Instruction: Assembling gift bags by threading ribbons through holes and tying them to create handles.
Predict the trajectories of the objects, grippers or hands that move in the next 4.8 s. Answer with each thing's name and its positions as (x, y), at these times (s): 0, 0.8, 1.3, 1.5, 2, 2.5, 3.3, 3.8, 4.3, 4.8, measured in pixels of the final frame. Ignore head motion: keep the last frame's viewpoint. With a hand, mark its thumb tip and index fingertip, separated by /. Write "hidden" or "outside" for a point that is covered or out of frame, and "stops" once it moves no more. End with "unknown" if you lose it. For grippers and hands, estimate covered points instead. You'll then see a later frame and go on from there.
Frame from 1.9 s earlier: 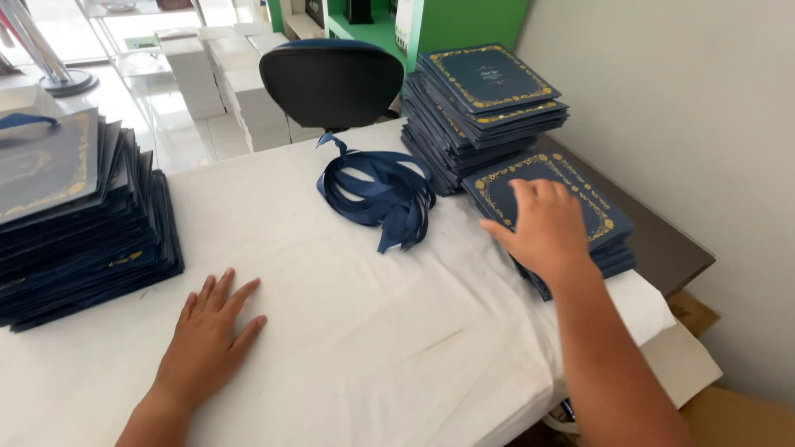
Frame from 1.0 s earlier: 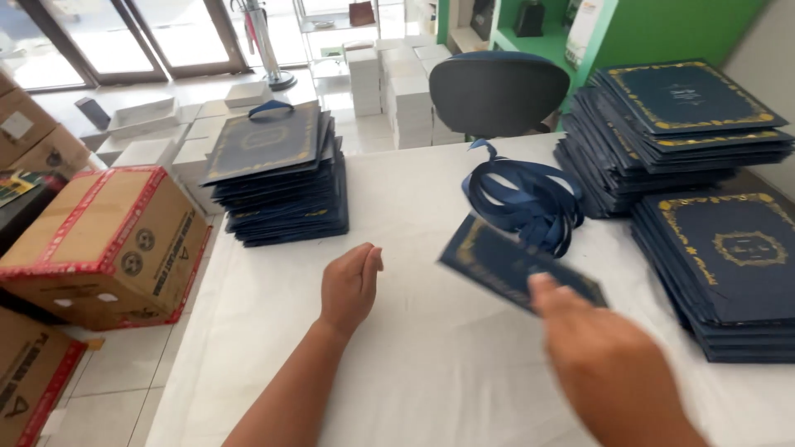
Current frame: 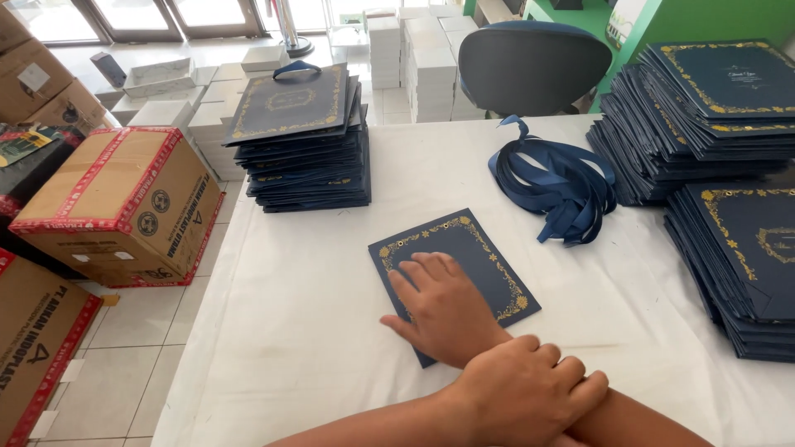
bundle of blue ribbons: (554, 181) (554, 181) (554, 181) (549, 169) (541, 184) (544, 194) (552, 187) (545, 186) (536, 172) (583, 158)
left hand: (599, 445)/(582, 381) (452, 285)/(456, 263) (390, 206)/(396, 207) (384, 203)/(395, 208) (389, 209)/(399, 219) (396, 211)/(402, 218) (397, 214)/(402, 219) (396, 213)/(402, 219) (425, 199)/(423, 186) (557, 137)/(561, 152)
right hand: (383, 318)/(392, 275) (459, 292)/(427, 293) (527, 183)/(538, 176) (514, 182)/(520, 188) (541, 147)/(550, 148) (566, 177)/(577, 171) (613, 149)/(609, 168) (581, 159)/(591, 149) (572, 157)/(572, 150) (601, 136)/(614, 81)

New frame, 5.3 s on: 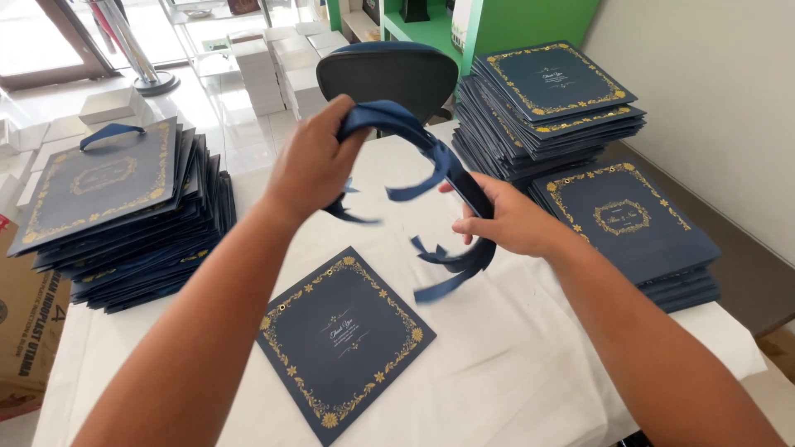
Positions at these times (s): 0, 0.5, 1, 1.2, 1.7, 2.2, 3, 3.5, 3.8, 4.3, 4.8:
navy gift bag with gold border: (344, 338) (344, 338) (344, 338) (344, 338) (344, 338) (344, 338) (344, 338) (344, 338) (359, 362) (345, 426) (345, 426)
bundle of blue ribbons: (435, 155) (427, 199) (435, 199) (428, 198) (438, 201) stops
single blue satin ribbon: hidden hidden hidden hidden hidden (517, 122) (365, 294) (470, 259) (411, 292) (442, 369) (464, 357)
left hand: (367, 128)/(361, 139) (366, 188)/(374, 153) (336, 179)/(327, 154) (327, 192)/(323, 155) (304, 321)/(296, 295) (250, 317)/(265, 329) (301, 345)/(302, 354) (297, 330)/(277, 288) (336, 359)/(309, 292) (322, 345)/(321, 328) (314, 340)/(316, 331)
right hand: (455, 227)/(449, 204) (478, 221)/(482, 214) (492, 227)/(504, 231) (464, 221)/(480, 207) (464, 195)/(481, 210) (566, 105)/(558, 105) (391, 272)/(361, 285) (462, 217)/(449, 171) (354, 286)/(369, 286) (350, 343)/(343, 347) (329, 329)/(334, 333)

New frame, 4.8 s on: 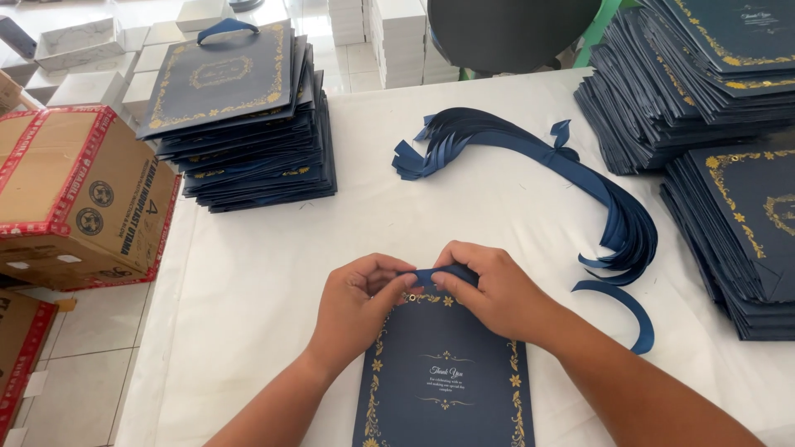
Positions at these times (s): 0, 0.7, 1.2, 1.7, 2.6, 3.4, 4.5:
single blue satin ribbon: (590, 335) (591, 341) (589, 341) (583, 339) (600, 351) stops
left hand: (417, 282)/(418, 273) (411, 282)/(413, 271) (413, 290)/(413, 269) (416, 291)/(419, 285) (412, 287)/(413, 277) (415, 287)/(415, 279) (408, 298)/(417, 298)
right hand: (434, 273)/(435, 279) (431, 281)/(421, 270) (426, 279)/(419, 270) (429, 296)/(419, 281) (428, 281)/(423, 280) (424, 281)/(422, 283) (426, 289)/(419, 301)

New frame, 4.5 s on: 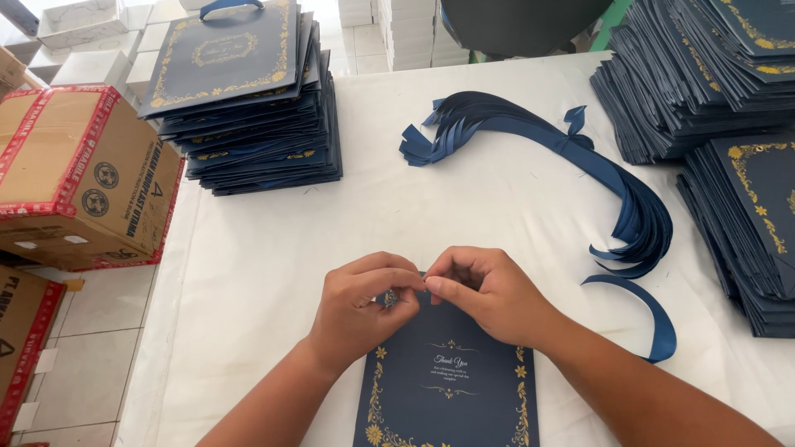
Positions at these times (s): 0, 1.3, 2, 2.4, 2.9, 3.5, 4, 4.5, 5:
navy gift bag with gold border: (448, 366) (442, 384) (446, 366) (447, 364) (446, 361) (457, 371) (442, 370) stops
single blue satin ribbon: (615, 348) (616, 358) (596, 341) (594, 340) (593, 338) (572, 332) (476, 335) (440, 329) (416, 326)
left hand: (413, 286)/(423, 287) (405, 311)/(407, 316) (403, 301)/(413, 304) (419, 301)/(413, 295) (417, 292)/(408, 288) (405, 276)/(395, 269) (373, 242)/(368, 214) (440, 294)/(432, 316) (426, 320)/(399, 342)
right hand: (432, 277)/(425, 290) (427, 300)/(441, 306) (429, 291)/(437, 294) (429, 293)/(436, 297) (429, 290)/(437, 293) (429, 309)/(423, 277) (440, 286)/(443, 260) (450, 305)/(416, 293) (451, 286)/(450, 277)

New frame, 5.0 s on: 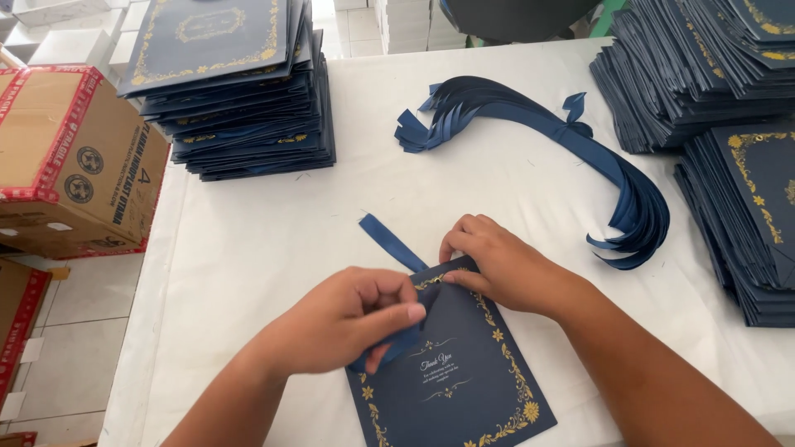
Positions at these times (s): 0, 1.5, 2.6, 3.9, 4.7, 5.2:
navy gift bag with gold border: (441, 365) (456, 344) stops
single blue satin ribbon: (412, 317) (490, 347) (467, 318) (448, 292) (452, 290) (458, 275)
left hand: (423, 310)/(395, 333) (416, 316)/(420, 298) (417, 277)/(421, 262) (406, 275)/(412, 269) (421, 276)/(420, 264) (420, 270)/(418, 265)
right hand: (447, 276)/(446, 267) (410, 304)/(414, 293) (421, 278)/(424, 255) (421, 282)/(416, 273) (425, 274)/(426, 278) (424, 275)/(421, 261)

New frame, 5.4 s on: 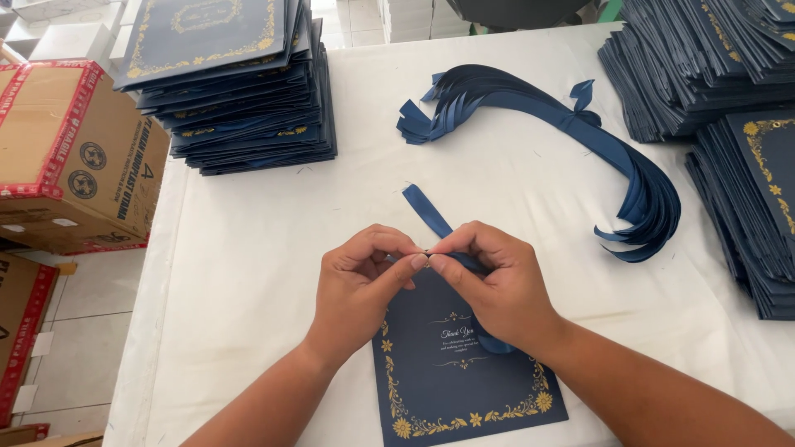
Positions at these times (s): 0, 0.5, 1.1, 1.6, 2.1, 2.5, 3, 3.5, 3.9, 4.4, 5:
navy gift bag with gold border: (461, 338) (462, 346) (480, 318) (478, 316) (475, 316) (474, 308) (475, 298) (472, 296) (473, 308) (453, 356) (443, 366)
single blue satin ribbon: (484, 317) (486, 313) (514, 260) (511, 255) (506, 254) (503, 247) (502, 238) (497, 235) (496, 237) (424, 311) (437, 332)
left hand: (423, 256)/(419, 255) (389, 285)/(392, 264) (396, 279)/(409, 278) (399, 283)/(417, 272) (407, 287)/(415, 275) (406, 287)/(413, 277) (410, 282)/(418, 276) (403, 285)/(413, 282) (390, 287)/(386, 295) (326, 219)/(330, 221) (390, 250)/(355, 269)
right hand: (435, 258)/(433, 255) (433, 257)/(430, 260) (418, 276)/(422, 277) (420, 280)/(423, 283) (413, 287)/(419, 291) (411, 286)/(417, 293) (410, 281)/(417, 288) (410, 287)/(414, 294) (420, 314)/(390, 259) (421, 272)/(418, 266) (438, 257)/(448, 251)

